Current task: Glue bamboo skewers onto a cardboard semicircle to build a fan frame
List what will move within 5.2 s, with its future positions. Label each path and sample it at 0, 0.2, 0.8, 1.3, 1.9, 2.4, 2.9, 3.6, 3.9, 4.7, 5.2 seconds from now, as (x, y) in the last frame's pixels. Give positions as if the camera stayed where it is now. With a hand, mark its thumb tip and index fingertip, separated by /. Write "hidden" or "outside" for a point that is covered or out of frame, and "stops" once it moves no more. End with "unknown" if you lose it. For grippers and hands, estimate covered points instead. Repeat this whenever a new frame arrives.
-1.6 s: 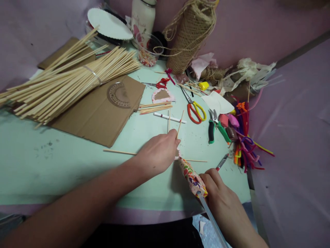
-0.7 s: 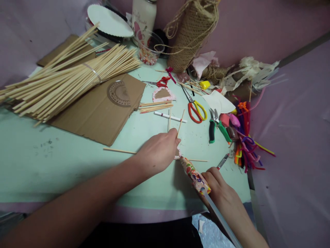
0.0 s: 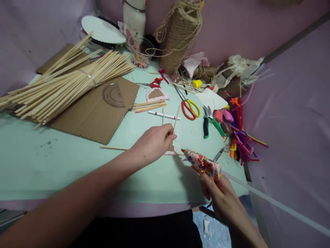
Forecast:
floral hot glue gun: (203, 164) (203, 162) (196, 155) (205, 157) (199, 162) (199, 163) (200, 163) (200, 163) (201, 165) (198, 143) (163, 142)
thin bamboo skewer: (175, 124) (178, 123) (176, 122) (180, 130) (179, 140) (182, 139) (183, 141) (184, 141) (185, 142) (182, 143) (179, 144)
left hand: (174, 135)/(170, 140) (179, 136)/(176, 140) (184, 133)/(177, 135) (187, 138)/(182, 140) (187, 143)/(185, 143) (186, 144)/(183, 144) (185, 146)/(183, 146) (185, 147)/(183, 146) (188, 146)/(183, 147) (208, 170)/(200, 151) (172, 156)/(170, 149)
right hand: (200, 172)/(197, 179) (201, 169)/(204, 190) (197, 162)/(198, 176) (205, 165)/(207, 177) (201, 169)/(203, 185) (201, 170)/(203, 187) (202, 170)/(203, 188) (201, 171)/(203, 187) (203, 172)/(204, 186) (196, 161)/(204, 142) (198, 143)/(191, 141)

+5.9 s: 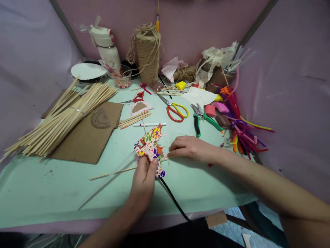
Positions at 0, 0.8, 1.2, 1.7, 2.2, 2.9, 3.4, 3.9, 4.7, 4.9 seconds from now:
left hand: (156, 157)/(157, 156) (157, 159)/(155, 170) (157, 160)/(154, 172) (158, 159)/(154, 171) (158, 160)/(154, 172) (157, 161)/(153, 172) (156, 162)/(153, 170) (159, 161)/(157, 163) unknown
right hand: (176, 153)/(167, 157) (174, 156)/(169, 157) (173, 157)/(169, 158) (173, 156)/(170, 159) (179, 151)/(169, 155) (209, 126)/(198, 126) (203, 143)/(194, 141) (192, 146)/(184, 143) (178, 153)/(170, 155) (178, 154)/(170, 156)

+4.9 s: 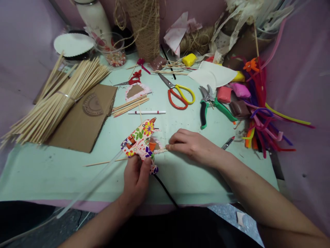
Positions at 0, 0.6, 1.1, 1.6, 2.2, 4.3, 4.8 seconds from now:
floral hot glue gun: (140, 142) (142, 142) (143, 142) (139, 144) (138, 145) (143, 138) (180, 121)
left hand: (149, 157)/(150, 159) (150, 157)/(150, 163) (150, 157)/(150, 160) (147, 159)/(147, 154) (147, 161)/(147, 153) (150, 154)/(150, 146) (181, 133)/(175, 127)
right hand: (175, 149)/(166, 149) (172, 150)/(168, 149) (173, 150)/(168, 149) (185, 140)/(175, 138) (173, 149)/(164, 147) (183, 145)/(170, 144) (187, 140)/(179, 121)

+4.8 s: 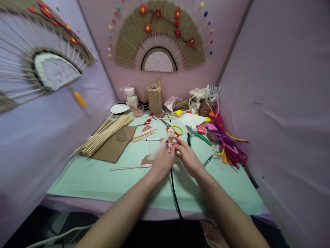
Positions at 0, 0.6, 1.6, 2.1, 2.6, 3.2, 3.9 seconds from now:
floral hot glue gun: (171, 138) (192, 133) (188, 141) (178, 160) (168, 160) (167, 163) (168, 163)
left hand: (172, 145)/(169, 143) (142, 134)/(144, 135) unknown
right hand: (173, 144)/(170, 138) (184, 139)/(187, 142) (179, 149)/(183, 154) (172, 166)/(180, 178) (163, 165)/(171, 176) (162, 166)/(167, 176) (164, 167)/(170, 179)

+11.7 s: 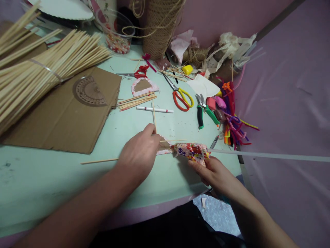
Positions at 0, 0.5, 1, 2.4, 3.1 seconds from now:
floral hot glue gun: (192, 152) (191, 152) (202, 160) (210, 158) (210, 158)
thin bamboo skewer: hidden (174, 140) (183, 128) (181, 137) (183, 135)
right hand: (188, 161)/(203, 175) (191, 160)/(200, 173) (198, 171)/(191, 169) (204, 167)/(194, 167) (204, 166)/(199, 172)

